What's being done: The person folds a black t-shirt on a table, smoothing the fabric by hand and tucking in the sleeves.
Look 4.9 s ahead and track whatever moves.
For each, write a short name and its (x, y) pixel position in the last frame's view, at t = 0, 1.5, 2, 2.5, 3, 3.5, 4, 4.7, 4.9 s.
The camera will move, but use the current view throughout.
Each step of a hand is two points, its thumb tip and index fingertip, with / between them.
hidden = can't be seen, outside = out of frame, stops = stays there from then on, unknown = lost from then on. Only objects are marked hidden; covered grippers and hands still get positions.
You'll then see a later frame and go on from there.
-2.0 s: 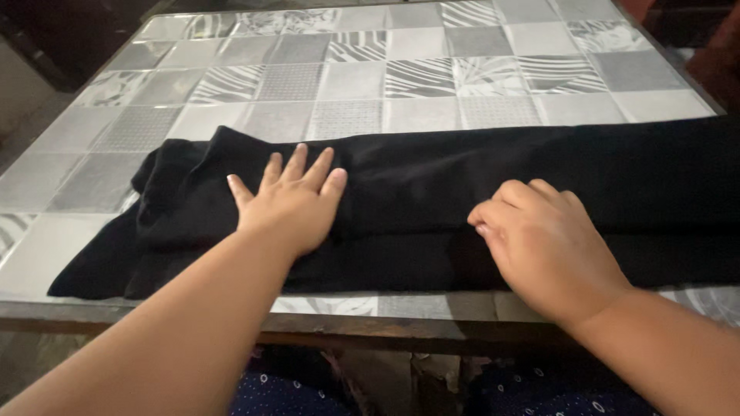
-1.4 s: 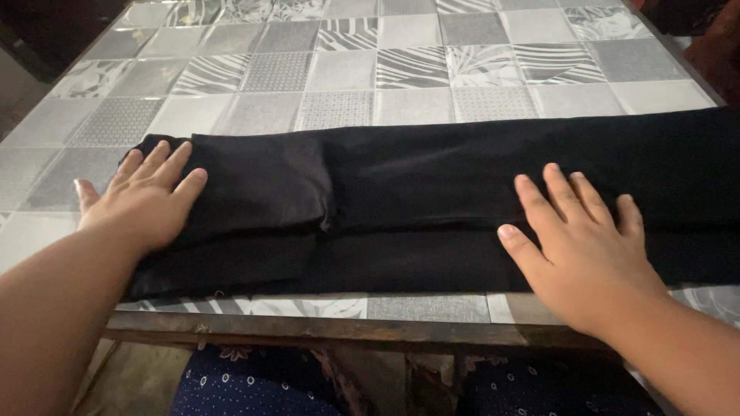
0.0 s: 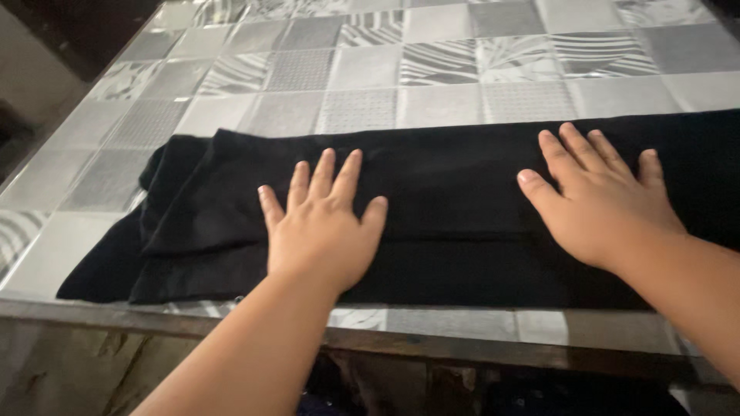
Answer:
black t-shirt: (416, 216) (416, 216) (447, 216) (449, 203) (456, 198) (457, 209) (489, 215) stops
left hand: (380, 201)/(352, 146) (597, 250)/(579, 206) (694, 270)/(690, 248) (604, 192)/(563, 211) (547, 192)/(520, 172) (427, 197)/(402, 179) (552, 250)/(563, 231) (468, 199)/(429, 148) (481, 192)/(450, 140)
right hand: (524, 177)/(548, 135) (663, 224)/(686, 165) outside outside outside outside (619, 181)/(622, 123) (577, 180)/(601, 129) (580, 180)/(611, 130)

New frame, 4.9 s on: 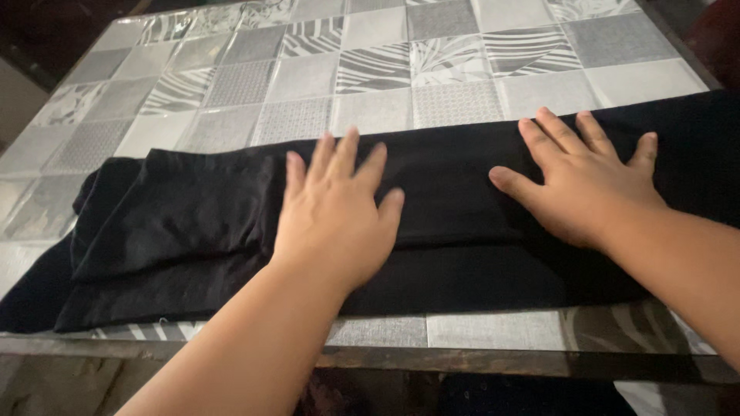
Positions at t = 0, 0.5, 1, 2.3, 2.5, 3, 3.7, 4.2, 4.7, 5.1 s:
black t-shirt: (399, 222) (399, 222) (399, 222) (423, 220) (374, 224) (306, 229) (296, 233) stops
left hand: (390, 196)/(362, 146) (349, 206)/(310, 164) (476, 233)/(441, 167) (610, 138)/(611, 155) (487, 145)/(485, 173) (385, 220)/(374, 150) (440, 232)/(423, 175) (381, 202)/(342, 148) (428, 181)/(405, 132) (428, 182)/(385, 129)
right hand: (497, 174)/(529, 121) (506, 176)/(532, 123) (683, 219)/outside (648, 240)/(652, 157) (628, 236)/(628, 166) (517, 314)/(509, 246) (475, 255)/(468, 191) (502, 216)/(521, 156) (446, 183)/(460, 134) (483, 154)/(513, 112)

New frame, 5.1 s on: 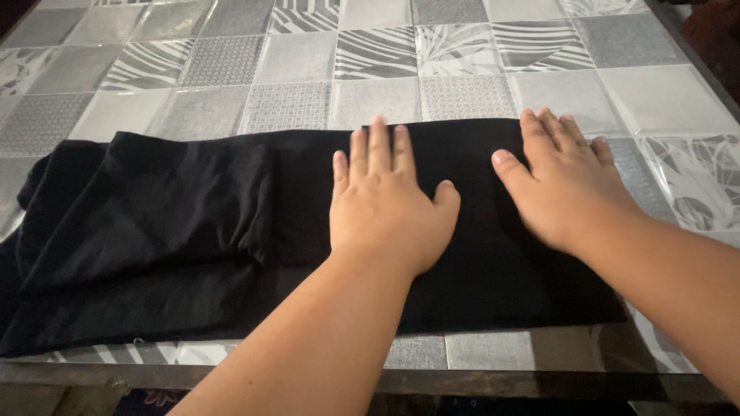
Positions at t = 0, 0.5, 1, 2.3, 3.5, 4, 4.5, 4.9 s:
black t-shirt: (301, 231) (301, 231) (301, 231) (301, 231) (301, 231) (304, 227) (345, 211) (442, 225)
left hand: (444, 184)/(396, 122) (434, 175)/(388, 122) (409, 216)/(379, 153) (128, 288)/(83, 216) (354, 245)/(328, 177) (394, 247)/(349, 188) (433, 232)/(391, 177) (517, 193)/(474, 168)
right hand: (500, 156)/(531, 112) (451, 215)/(455, 152) (480, 221)/(500, 167) (230, 362)/(181, 299) (455, 209)/(463, 166) (523, 239)/(589, 178) (623, 156)/(615, 165) outside

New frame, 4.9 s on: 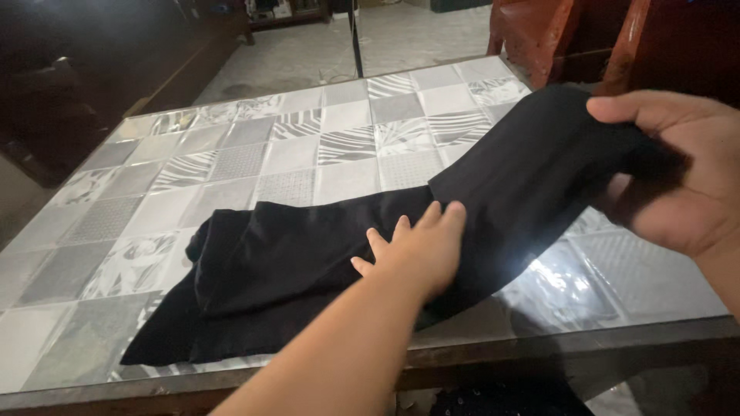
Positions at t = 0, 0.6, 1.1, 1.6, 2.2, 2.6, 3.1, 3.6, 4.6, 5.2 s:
black t-shirt: (399, 237) (311, 275) (297, 242) (270, 268) (274, 268) (283, 268) stops
left hand: (449, 214)/(428, 205) (314, 204)/(345, 206) (205, 202)/(223, 188) (163, 287)/(158, 258) (189, 311)/(185, 274) (198, 326)/(193, 274) (363, 293)/(339, 233) (364, 296)/(342, 233) (256, 243)/(240, 210) (170, 307)/(160, 274)
right hand: (600, 105)/(573, 112) (323, 214)/(326, 198) (405, 215)/(408, 188) (303, 319)/(281, 260) (326, 302)/(330, 252) (310, 300)/(301, 244) (327, 203)/(319, 168) (352, 197)/(353, 179) (324, 252)/(347, 202) (365, 258)/(388, 207)

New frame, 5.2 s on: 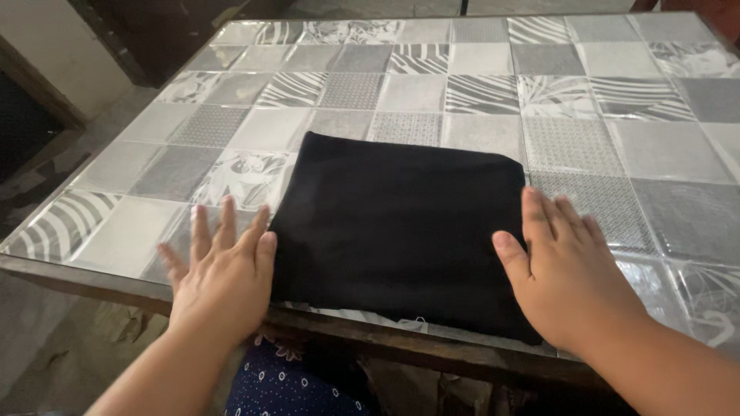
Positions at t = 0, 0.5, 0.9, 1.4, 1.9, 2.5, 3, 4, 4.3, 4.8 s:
black t-shirt: (402, 229) (402, 229) (402, 229) (386, 231) (290, 157) (364, 253) (357, 249) (633, 230) (725, 233) (694, 264)
left hand: (269, 237)/(259, 200) (386, 269)/(377, 207) (316, 253)/(299, 207) (364, 197)/(361, 181) (262, 141)/(340, 136) (257, 173)/(341, 162) (256, 186)/(340, 177) (447, 111)/(512, 143) (483, 142)/(552, 166) (638, 205)/(598, 169)
right hand: (495, 237)/(528, 183) (423, 289)/(422, 221) (469, 272)/(499, 205) (497, 181)/(447, 203) (291, 278)/(258, 172) (407, 283)/(402, 225) (466, 261)/(480, 217) outside outside outside

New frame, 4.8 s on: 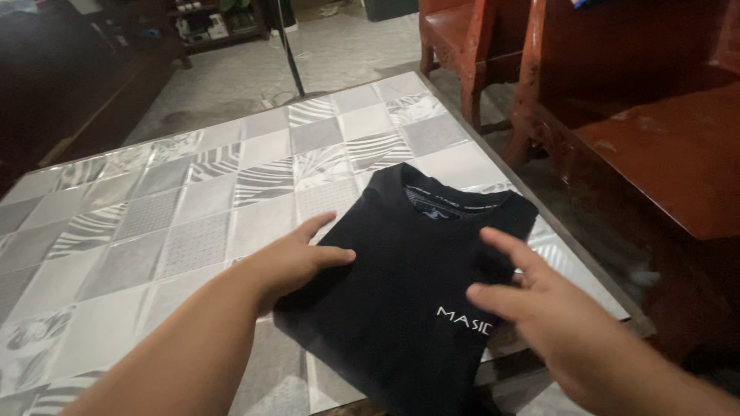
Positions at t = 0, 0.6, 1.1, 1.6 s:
black t-shirt: (410, 283) (429, 196) (425, 130) (418, 123)
left hand: (352, 254)/(340, 224) (370, 208)/(382, 156) (379, 147)/(370, 98) (407, 156)/(392, 133)
right hand: (479, 284)/(502, 242) (498, 218)/(495, 162) (489, 138)/(474, 112) (441, 180)/(447, 144)

